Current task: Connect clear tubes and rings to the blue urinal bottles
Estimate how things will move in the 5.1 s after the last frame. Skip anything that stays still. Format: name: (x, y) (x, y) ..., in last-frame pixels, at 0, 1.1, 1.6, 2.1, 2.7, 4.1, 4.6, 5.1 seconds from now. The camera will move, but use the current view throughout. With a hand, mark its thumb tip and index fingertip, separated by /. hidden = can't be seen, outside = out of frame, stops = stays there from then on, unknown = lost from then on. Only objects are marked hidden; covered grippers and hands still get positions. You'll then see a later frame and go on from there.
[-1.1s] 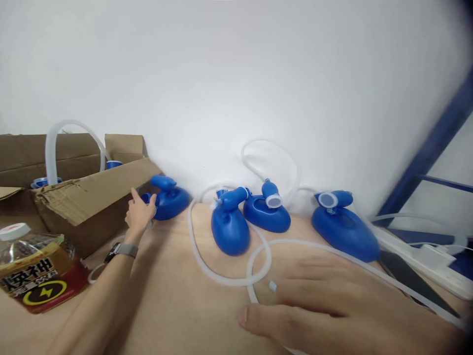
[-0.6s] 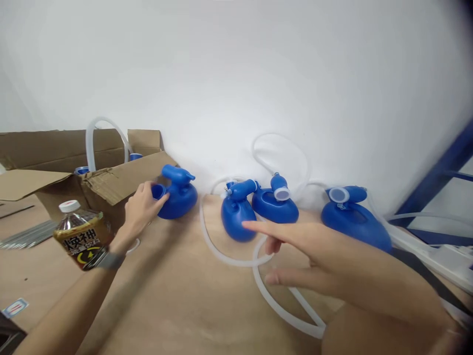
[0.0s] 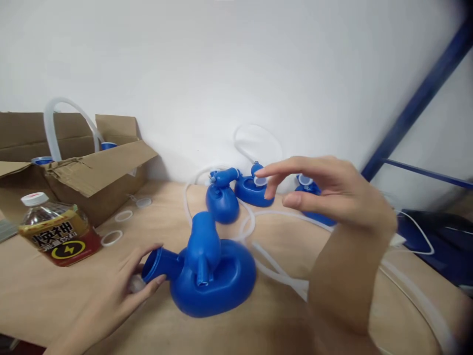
blue urinal bottle: (214, 281) (218, 276) (218, 276) (218, 276) (218, 276) (226, 281) (227, 274) (233, 275)
blue funnel attachment with handle: (202, 245) (209, 238) (209, 238) (209, 238) (209, 238) (219, 249) (219, 255) (221, 260)
clear corrugated tube with cap: (296, 215) (318, 206) (220, 182) (195, 194) (207, 195) (208, 197) (206, 199) (203, 206)
white plastic ring: (112, 238) (112, 238) (112, 238) (126, 237) (143, 237) hidden hidden hidden
right hand: (268, 200)/(249, 184) (391, 204)/(385, 215) (256, 203)/(263, 176) (229, 221)/(234, 206) (229, 255)/(236, 223) (240, 260)/(241, 224) (242, 260)/(242, 225) (241, 264)/(244, 229)

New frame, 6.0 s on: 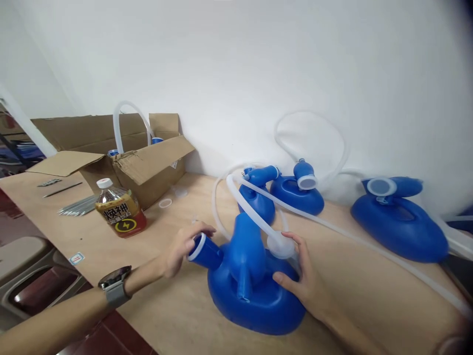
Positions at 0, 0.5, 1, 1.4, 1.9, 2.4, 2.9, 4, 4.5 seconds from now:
blue urinal bottle: (256, 294) (257, 296) (257, 296) (244, 295) (250, 297) (249, 296) (248, 283) stops
blue funnel attachment with handle: (246, 251) (243, 250) (243, 250) (243, 245) (242, 245) (237, 217) (299, 223) (252, 259) (295, 210)
clear corrugated tube with cap: (242, 199) (270, 197) (307, 218) (337, 226) stops
white plastic ring: (197, 247) (195, 244) (195, 244) (193, 245) (193, 248) (194, 253) (198, 237) stops
white plastic ring: (165, 203) (183, 202) (209, 199) (247, 214) hidden hidden hidden (220, 196) (261, 195)
left hand: (194, 235)/(210, 234) (180, 209)/(179, 209) (207, 195)/(214, 190) (249, 207)/(251, 209) (258, 208)/(248, 220) (241, 188)/(234, 200) (281, 223)/(267, 231) (232, 187)/(227, 195) (262, 208)/(250, 196)
right hand: (274, 267)/(281, 235) (331, 223)/(324, 210) (314, 273)/(295, 230) (241, 348)/(237, 260) (256, 269)/(247, 236) (249, 276)/(257, 229) (317, 232)/(319, 196) (263, 290)/(264, 243) (325, 200)/(302, 191)

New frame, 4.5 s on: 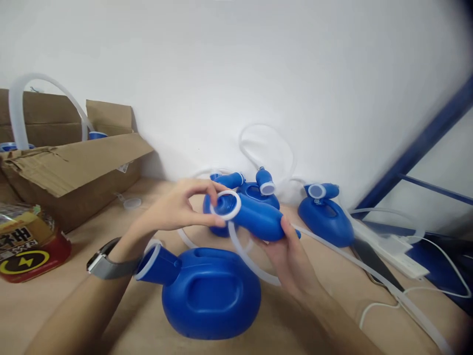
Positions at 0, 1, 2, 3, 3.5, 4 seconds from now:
blue funnel attachment with handle: (257, 218) (264, 228) (265, 269) (269, 294) (271, 306) (270, 299)
white plastic ring: (226, 205) (227, 218) (219, 256) hidden hidden (218, 295)
left hand: (226, 221)/(214, 208) (227, 241)/(241, 197) (246, 318)/(269, 231) unknown
right hand: (283, 208)/(264, 198) (282, 248)/(274, 207) (268, 289)/(270, 241) unknown

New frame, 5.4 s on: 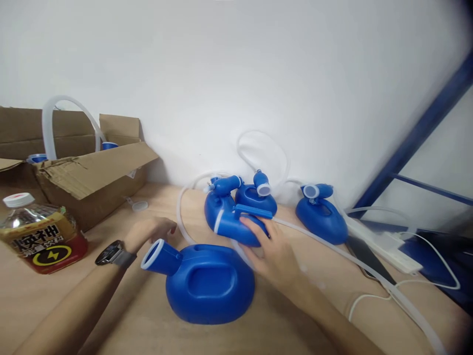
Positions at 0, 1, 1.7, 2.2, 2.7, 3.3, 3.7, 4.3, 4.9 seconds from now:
blue funnel attachment with handle: (240, 227) (228, 214) (218, 233) (230, 243) (226, 229) (228, 231) (228, 235) stops
white plastic ring: (219, 221) (204, 205) hidden hidden hidden hidden hidden hidden hidden
clear lid with strap: hidden (198, 199) hidden hidden (199, 206) (199, 212) (196, 215) (197, 211) (193, 229)
left hand: (166, 246)/(173, 234) (214, 223)/(226, 179) (222, 293)/(232, 184) unknown
right hand: (244, 238)/(240, 217) (225, 230)/(234, 207) (226, 239)/(218, 212) (220, 255)/(228, 215) (222, 239)/(219, 217) (216, 248)/(223, 215) (216, 246)/(218, 216) (217, 249)/(218, 215) (226, 246)/(215, 222)

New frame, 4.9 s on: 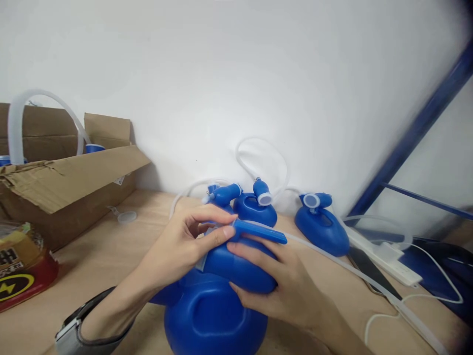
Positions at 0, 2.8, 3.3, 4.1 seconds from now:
blue funnel attachment with handle: (240, 262) (152, 239) stops
clear corrugated tube with cap: (318, 250) (271, 232) (316, 169) (298, 208)
clear lid with strap: (127, 217) (188, 226) (206, 255) (206, 255)
left hand: (236, 225)/(239, 225) (203, 215)/(202, 216) (208, 245)/(207, 234) outside/(251, 303)
right hand: (237, 274)/(226, 244) (276, 263)/(255, 225) (369, 198)/(361, 189) (267, 259)/(282, 238)

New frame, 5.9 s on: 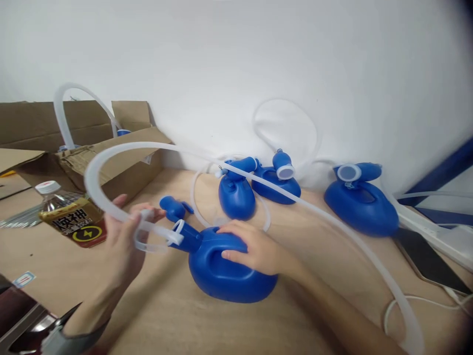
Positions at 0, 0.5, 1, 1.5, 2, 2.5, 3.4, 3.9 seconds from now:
blue urinal bottle: (232, 266) (232, 267) (234, 266) (242, 281) (242, 280) (243, 280) (241, 291) (243, 291)
clear corrugated tube with cap: (207, 158) (207, 159) (232, 155) (231, 156) (306, 208) (228, 138) (251, 188) (250, 188)
left hand: (141, 209)/(127, 198) (134, 203)/(117, 195) (179, 225)/(177, 209) (166, 313)/(191, 259) (171, 268)/(180, 238) (183, 267)/(189, 252) (183, 216)/(169, 206) (200, 251)/(213, 240)
right hand: (220, 256)/(215, 234) (219, 256)/(215, 234) (222, 254)/(217, 233) (239, 276)/(242, 259) unknown

